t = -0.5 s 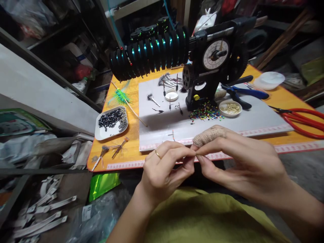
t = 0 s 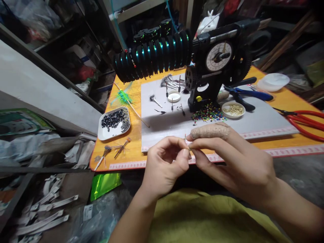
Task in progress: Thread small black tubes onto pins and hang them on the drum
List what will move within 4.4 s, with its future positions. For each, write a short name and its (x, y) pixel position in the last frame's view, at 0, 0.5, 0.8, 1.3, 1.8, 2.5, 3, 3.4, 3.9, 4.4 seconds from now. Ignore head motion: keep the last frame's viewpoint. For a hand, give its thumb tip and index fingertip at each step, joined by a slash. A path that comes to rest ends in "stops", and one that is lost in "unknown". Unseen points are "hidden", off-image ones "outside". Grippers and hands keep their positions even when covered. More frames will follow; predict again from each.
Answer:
metal pin with small black tube: (185, 137) (181, 138) (177, 138) (179, 138) (183, 139) (189, 139) (190, 142) (182, 136) (195, 132) (186, 130)
left hand: (195, 149)/(188, 152) (195, 150)/(191, 155) (186, 157)/(189, 156) (196, 157)/(199, 151) (191, 158)/(194, 157) (202, 162)/(201, 163) (202, 162)/(200, 160) (196, 154)/(197, 153) (185, 149)/(192, 145) (180, 145)/(185, 146)
right hand: (195, 151)/(188, 151) (196, 151)/(193, 149) (199, 147)/(198, 151) (202, 152)/(202, 156) (201, 156)/(198, 159) (198, 157)/(198, 163) (208, 160)/(201, 159) (204, 154)/(200, 154) (201, 145)/(202, 148) (200, 142)/(199, 145)

